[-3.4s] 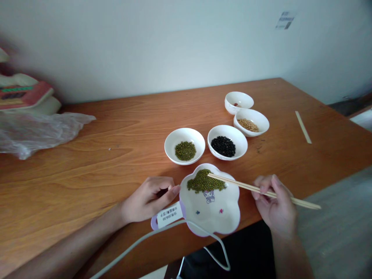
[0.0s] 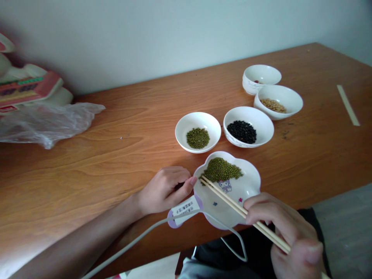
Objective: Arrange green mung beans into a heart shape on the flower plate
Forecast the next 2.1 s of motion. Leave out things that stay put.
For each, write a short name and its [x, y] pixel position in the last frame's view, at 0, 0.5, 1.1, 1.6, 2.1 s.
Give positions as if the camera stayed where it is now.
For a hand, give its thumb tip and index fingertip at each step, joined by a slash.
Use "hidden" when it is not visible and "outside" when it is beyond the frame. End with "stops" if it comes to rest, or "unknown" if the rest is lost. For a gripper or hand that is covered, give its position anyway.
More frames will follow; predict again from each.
right hand: [321, 261]/[249, 229] [340, 275]/[249, 231] [328, 258]/[249, 229] [320, 243]/[249, 226] [353, 265]/[252, 230]

